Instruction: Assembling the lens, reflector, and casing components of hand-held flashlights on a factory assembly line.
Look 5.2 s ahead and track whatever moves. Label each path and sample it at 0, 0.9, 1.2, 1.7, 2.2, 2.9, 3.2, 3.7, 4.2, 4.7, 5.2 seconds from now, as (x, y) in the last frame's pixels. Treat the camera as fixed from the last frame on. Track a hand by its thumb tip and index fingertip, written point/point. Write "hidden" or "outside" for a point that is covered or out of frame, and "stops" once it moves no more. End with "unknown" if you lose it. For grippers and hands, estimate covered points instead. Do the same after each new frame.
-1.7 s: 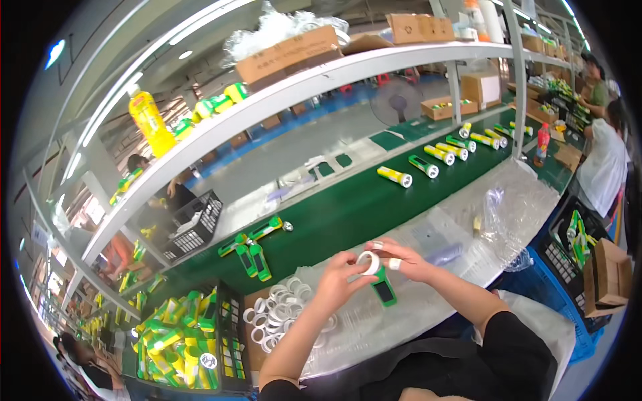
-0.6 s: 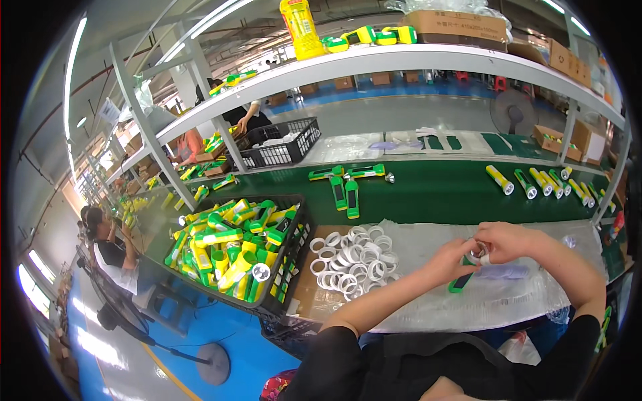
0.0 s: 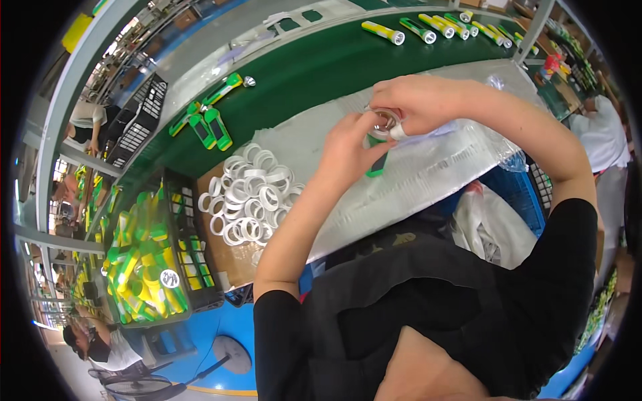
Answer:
green and yellow flashlight: (379, 150) (381, 151) (370, 153) (335, 85) (378, 47) (384, 35) stops
green and yellow flashlight: (223, 89) (223, 89) (223, 89) (223, 89) (240, 83) (384, 149) (399, 189) (416, 187) (421, 188) (383, 198) (367, 149)
white plastic ring: (384, 122) (386, 118) (362, 128) (344, 100) (380, 54) (383, 43) stops
left hand: (391, 146)/(384, 125) (396, 138)/(390, 120) (380, 130)/(363, 121) (353, 116)/(344, 75) (237, 97)/(235, 79) (357, 107)/(354, 88) (380, 151)/(388, 148) (390, 144)/(382, 125) (393, 166)/(397, 143) (365, 175)/(374, 155) (292, 217)/(309, 194)
right hand: (401, 128)/(394, 117) (388, 129)/(391, 110) (359, 167)/(361, 142) (343, 95)/(329, 76) (387, 40)/(366, 31) (373, 162)/(356, 140) (377, 184)/(364, 170) (411, 157)/(395, 152) (405, 167)/(390, 160) (366, 173)/(353, 169) (358, 127)/(342, 121)

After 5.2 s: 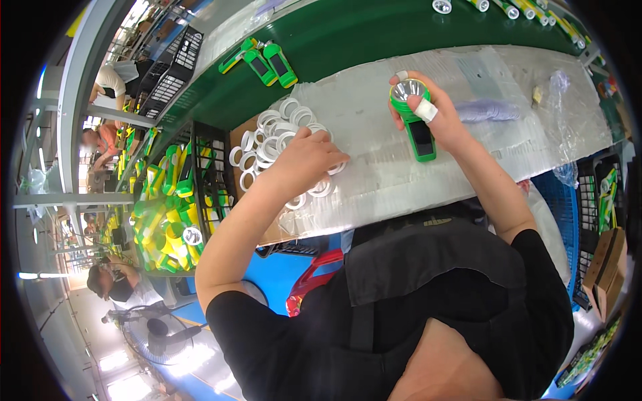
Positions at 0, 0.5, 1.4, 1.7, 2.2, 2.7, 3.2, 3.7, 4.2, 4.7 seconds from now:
green and yellow flashlight: (416, 123) (418, 117) (434, 127) (427, 133) (418, 121) (401, 63) (425, 1) outside stops
green and yellow flashlight: (280, 64) (280, 64) (280, 64) (280, 64) (280, 64) (280, 64) (296, 54) (412, 84) (450, 178) (458, 181)
white plastic ring: (334, 163) (378, 79) (433, 93) (443, 102) (439, 89) (414, 48) (441, 16) (463, 9) stops
left hand: (325, 180)/(346, 158) (384, 110)/(362, 93) (434, 121)/(425, 90) (448, 122)/(441, 93) (442, 112)/(437, 78) (411, 83)/(393, 56) (326, 68)/(314, 60) (412, 130)/(415, 109) (417, 116)/(433, 119) (449, 137)/(457, 119)
right hand: (408, 95)/(390, 83) (396, 105)/(387, 85) (449, 106)/(441, 86) (457, 105)/(447, 87) (443, 90)/(439, 72) (413, 42)/(406, 38) (439, 14)/(448, 7) (407, 49)/(397, 58) (436, 154)/(419, 145) (453, 146)/(438, 135)

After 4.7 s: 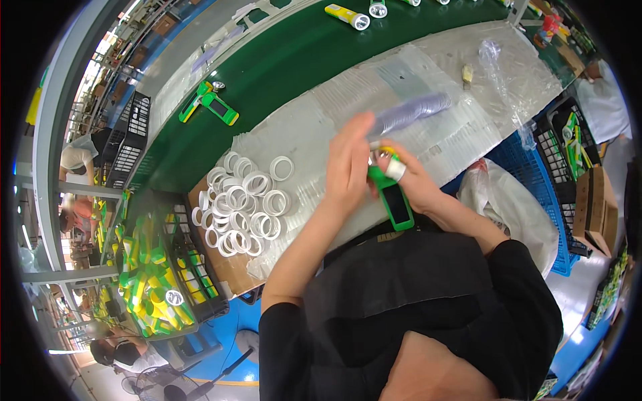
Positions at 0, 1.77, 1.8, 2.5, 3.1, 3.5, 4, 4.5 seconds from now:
green and yellow flashlight: (392, 191) (323, 165) (323, 164) (330, 166) (346, 162) (348, 160) stops
white plastic ring: (282, 167) (276, 154) (271, 149) (307, 145) (351, 127) (354, 125) (349, 118) (343, 114)
left hand: (372, 151)/(378, 130) (285, 165)/(278, 140) (283, 159)/(277, 135) (321, 173)/(312, 141) (365, 151)/(350, 126) (365, 145)/(354, 121) (364, 137)/(350, 117) (361, 138)/(346, 116)
right hand: (380, 158)/(366, 150) (315, 152)/(309, 135) (315, 151)/(310, 135) (318, 160)/(306, 132) (378, 135)/(357, 117) (365, 139)/(364, 107) (350, 137)/(356, 104) (341, 128)/(352, 97)

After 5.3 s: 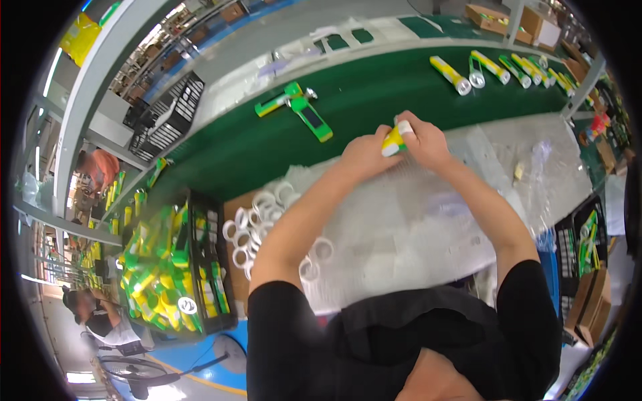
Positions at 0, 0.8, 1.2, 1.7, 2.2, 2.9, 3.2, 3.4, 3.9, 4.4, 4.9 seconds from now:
green and yellow flashlight: (393, 141) (449, 74) stops
green and yellow flashlight: (312, 118) (392, 163) (434, 259) (432, 296) (463, 274) (423, 289) (405, 262) (411, 235) (404, 233) (414, 241) (421, 237)
white plastic ring: (406, 130) (455, 90) stops
white plastic ring: hidden hidden hidden hidden hidden hidden hidden (312, 229) (388, 205) (400, 211) (427, 201)
left hand: (402, 159)/(386, 129) (397, 184)/(394, 156) (410, 213)/(416, 210) (422, 249)/(429, 242) (433, 212)/(432, 186) (410, 263)/(422, 241) (379, 254)/(372, 225) (331, 252)/(315, 229) (390, 225)/(386, 206) (401, 236)/(403, 211) (429, 224)/(427, 202)
right hand: (404, 125)/(399, 118) (386, 130)/(382, 138) (427, 240)/(409, 216) (416, 255)/(405, 238) (464, 234)/(446, 225) (408, 261)/(393, 247) (398, 232)/(387, 218) (414, 208)/(395, 185) (389, 215)/(385, 190) (411, 224)/(411, 183) (446, 218)/(439, 199)

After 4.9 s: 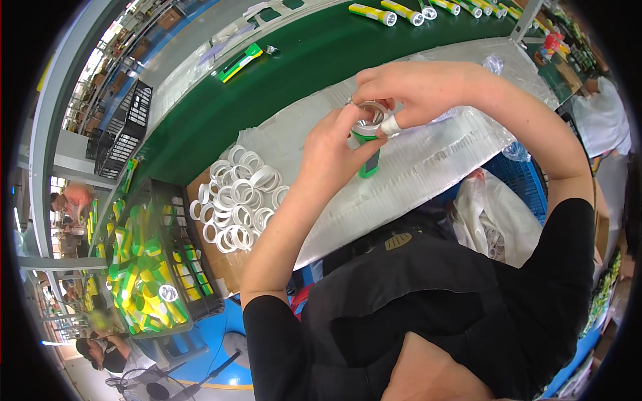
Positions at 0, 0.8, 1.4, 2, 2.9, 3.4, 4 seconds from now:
green and yellow flashlight: (369, 149) (367, 144) (367, 149) (333, 67) (362, 13) stops
green and yellow flashlight: (240, 63) (240, 63) (240, 63) (240, 63) (329, 82) (388, 175) (428, 178)
white plastic ring: (369, 118) (368, 106) (376, 114) (348, 62) (375, 19) stops
left hand: (378, 141)/(367, 117) (381, 132)/(370, 109) (383, 138)/(363, 91) (346, 88)/(327, 62) (336, 109)/(323, 105) (346, 125)/(359, 118) (387, 128)/(376, 107)
right hand: (392, 127)/(380, 111) (381, 116)/(388, 89) (380, 129)/(378, 99) (343, 59)/(344, 57) (323, 68)/(329, 74) (370, 170)/(352, 160) (408, 153)/(392, 142)

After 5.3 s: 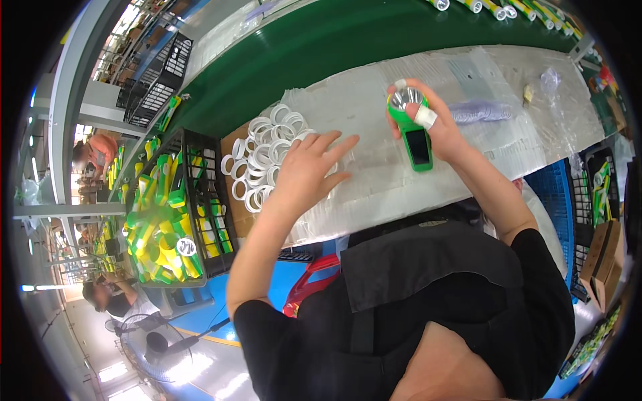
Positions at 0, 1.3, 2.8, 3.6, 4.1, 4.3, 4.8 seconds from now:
green and yellow flashlight: (413, 131) (427, 131) (421, 140) (389, 5) (397, 7) stops
green and yellow flashlight: hidden hidden hidden (157, 177) (157, 178) (139, 173) (398, 145)
white plastic ring: (442, 5) (442, 5) (442, 5) (409, 16) (458, 2) stops
white plastic ring: hidden (420, 97) (461, 102) (429, 44) (410, 19) stops
left hand: (343, 174)/(353, 140) (424, 134)/(425, 97) (443, 161)/(430, 99) (185, 183)/(168, 174) (179, 184)/(169, 178) (144, 186)/(135, 180) (364, 147)/(349, 121)
right hand: (407, 104)/(389, 92) (438, 112)/(431, 79) (443, 107)/(419, 86) (368, 24)/(368, 8) (343, 105)/(337, 92) (340, 118)/(327, 110) (396, 116)/(386, 107)

